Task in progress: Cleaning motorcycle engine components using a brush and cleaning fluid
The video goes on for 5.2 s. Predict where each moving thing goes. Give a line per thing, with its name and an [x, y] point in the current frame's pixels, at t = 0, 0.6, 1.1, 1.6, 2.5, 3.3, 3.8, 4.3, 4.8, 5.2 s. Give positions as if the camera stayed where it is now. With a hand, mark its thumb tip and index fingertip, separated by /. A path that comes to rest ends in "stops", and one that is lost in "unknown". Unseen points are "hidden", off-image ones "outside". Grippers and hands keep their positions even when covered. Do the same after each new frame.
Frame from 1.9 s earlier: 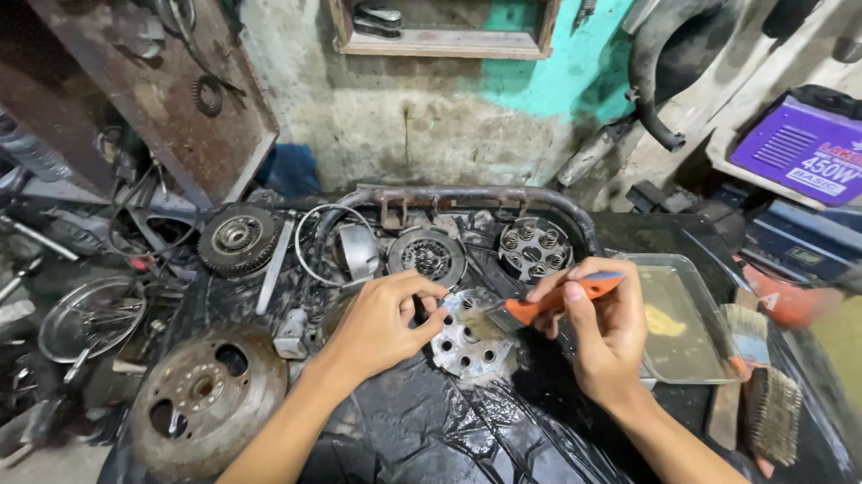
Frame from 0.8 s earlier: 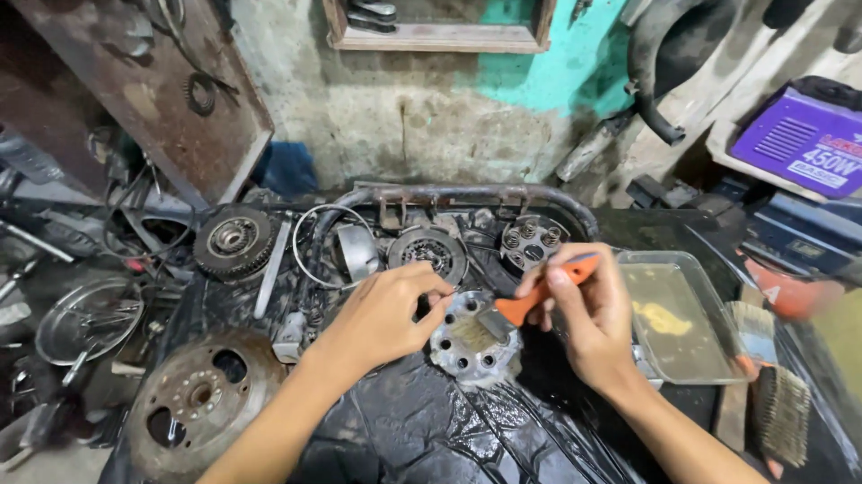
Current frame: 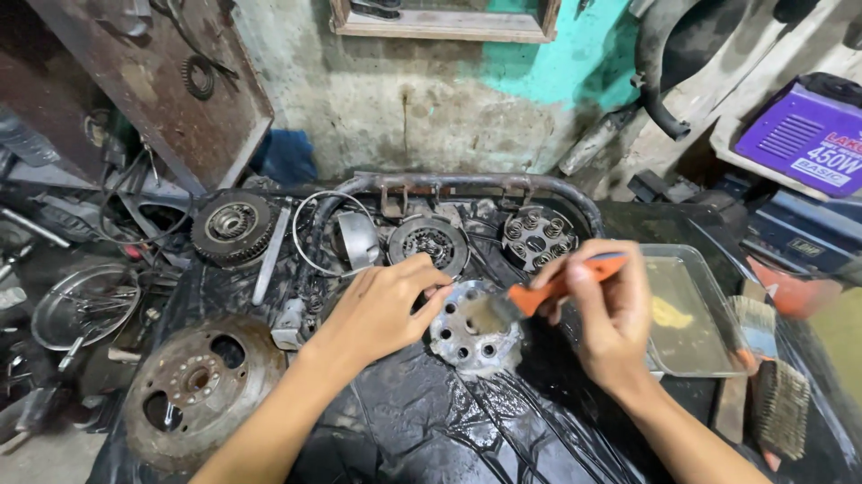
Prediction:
orange-handled paintbrush: [540, 294] [548, 285] [544, 277] [555, 281] [537, 301] [532, 301] [527, 307] [547, 305] [544, 309] [535, 311]
right hand: [577, 266]/[580, 256] [592, 256]/[591, 250] [593, 250]/[594, 244] [601, 245]/[595, 237] [566, 264]/[568, 256] [554, 271]/[563, 259] [552, 282]/[556, 277] [577, 276]/[581, 267] [573, 282]/[576, 274] [560, 287]/[568, 279]

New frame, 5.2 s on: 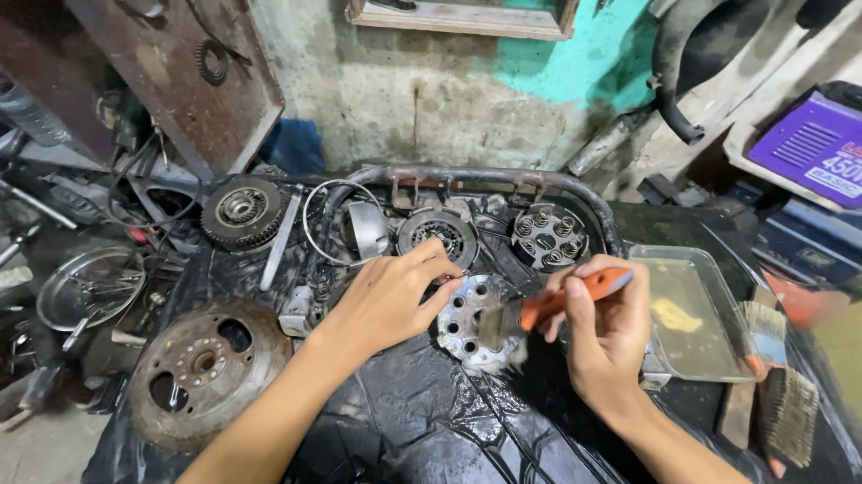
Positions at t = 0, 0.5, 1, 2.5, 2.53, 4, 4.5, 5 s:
orange-handled paintbrush: [548, 307] [553, 305] [545, 311] [549, 304] [550, 304] [574, 310] [545, 312] [544, 313]
right hand: [574, 284]/[582, 275] [584, 284]/[588, 276] [571, 288]/[573, 280] [578, 274]/[585, 272] [575, 276]/[582, 272] [611, 277]/[614, 274] [573, 284]/[575, 275] [574, 289]/[580, 280]

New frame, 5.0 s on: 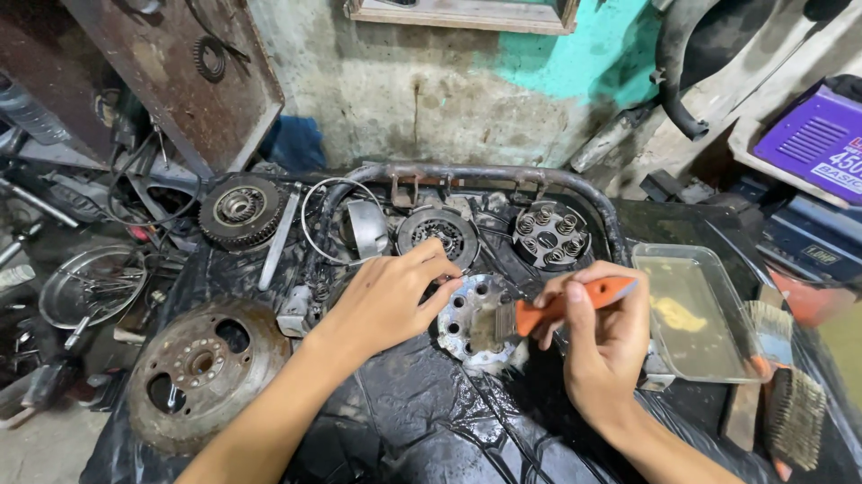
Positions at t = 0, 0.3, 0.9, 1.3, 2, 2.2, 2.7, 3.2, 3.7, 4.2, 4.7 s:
orange-handled paintbrush: [545, 313] [548, 313] [545, 315] [542, 317] [569, 306] [558, 314] [556, 297] [538, 319] [541, 305] [530, 319] [562, 323]
right hand: [576, 289]/[582, 280] [575, 288]/[581, 281] [576, 295]/[584, 288] [574, 297]/[580, 289] [610, 280]/[612, 279] [591, 288]/[592, 279] [598, 287]/[607, 277] [569, 289]/[564, 286] [580, 285]/[579, 275] [554, 289]/[549, 289] [577, 274]/[570, 256]

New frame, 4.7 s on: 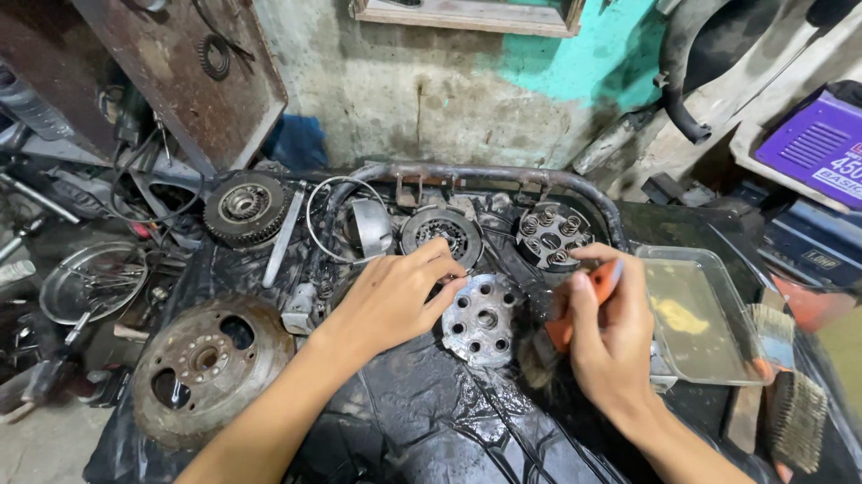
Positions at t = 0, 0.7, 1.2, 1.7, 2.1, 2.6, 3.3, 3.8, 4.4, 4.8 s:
orange-handled paintbrush: [567, 324] [575, 305] [566, 300] [568, 299] [582, 290] [571, 285] [570, 280] [567, 264] [527, 327] [525, 338]
right hand: [582, 275]/[575, 257] [605, 279]/[607, 251] [611, 284]/[611, 275] [608, 275]/[605, 268] [618, 255]/[618, 252] [607, 241]/[601, 237] [616, 242]/[609, 229] [606, 253]/[599, 240] [555, 363]/[541, 354] [554, 389]/[538, 376]

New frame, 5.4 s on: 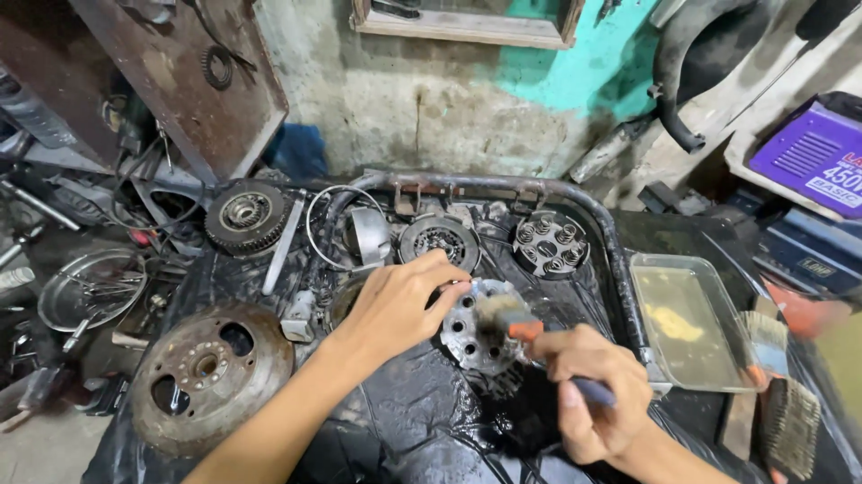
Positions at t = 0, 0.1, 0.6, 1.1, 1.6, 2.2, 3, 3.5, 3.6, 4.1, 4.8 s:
orange-handled paintbrush: [536, 337] [536, 326] [534, 331] [524, 349] [518, 336] [515, 347] [508, 372] [529, 382] [523, 370] [542, 378] [552, 341]
left hand: [463, 288]/[463, 281] [460, 291]/[467, 280] [445, 296]/[440, 302] [447, 292]/[444, 298] [449, 290]/[444, 293] [449, 289]/[446, 292] [450, 289]/[447, 288] stops
right hand: [569, 383]/[556, 377] [569, 371]/[559, 360] [578, 370]/[565, 361] [557, 393]/[543, 384] [546, 387]/[532, 379] [546, 398]/[533, 387] [545, 422]/[532, 417] [566, 415]/[550, 410] [565, 406]/[548, 401] [578, 406]/[564, 404] [598, 378]/[580, 367]

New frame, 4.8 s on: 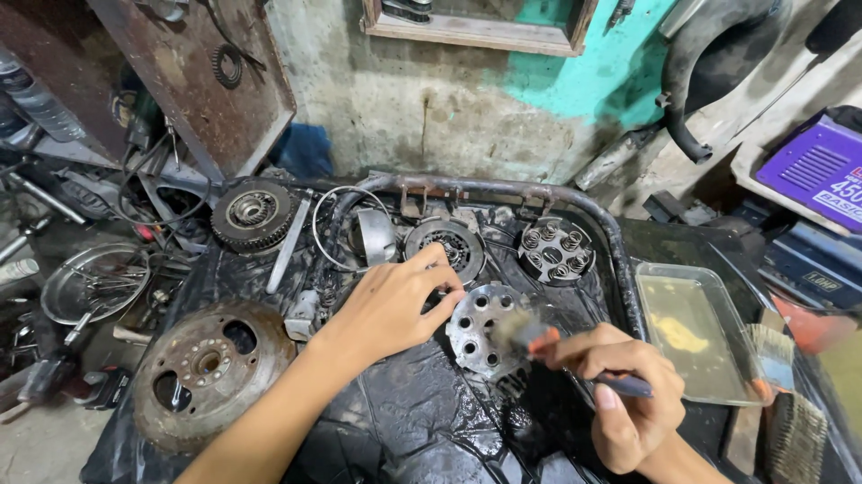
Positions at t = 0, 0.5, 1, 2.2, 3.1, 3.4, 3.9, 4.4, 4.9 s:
orange-handled paintbrush: [558, 347] [563, 327] [569, 353] [560, 307] [578, 312] [585, 305] [588, 291] [614, 280] [667, 267]
round silver clutch hub with holes: [492, 329] [493, 329] [493, 328] [494, 327] [498, 321] [499, 321] [500, 323] [498, 322] [522, 337]
left hand: [460, 294]/[453, 294] [462, 294]/[453, 293] [464, 297]/[453, 295] [462, 297]/[451, 297] [461, 309]/[468, 292] [464, 309]/[471, 292] [464, 295]/[469, 295] [451, 276]/[473, 279] [524, 318]/[517, 307]
right hand: [604, 385]/[585, 373] [617, 363]/[604, 350] [606, 350]/[590, 338] [609, 342]/[593, 325] [620, 268]/[607, 270] [634, 263]/[620, 262] [640, 258]/[629, 255] [676, 252]/[665, 256] [745, 244]/[732, 253]

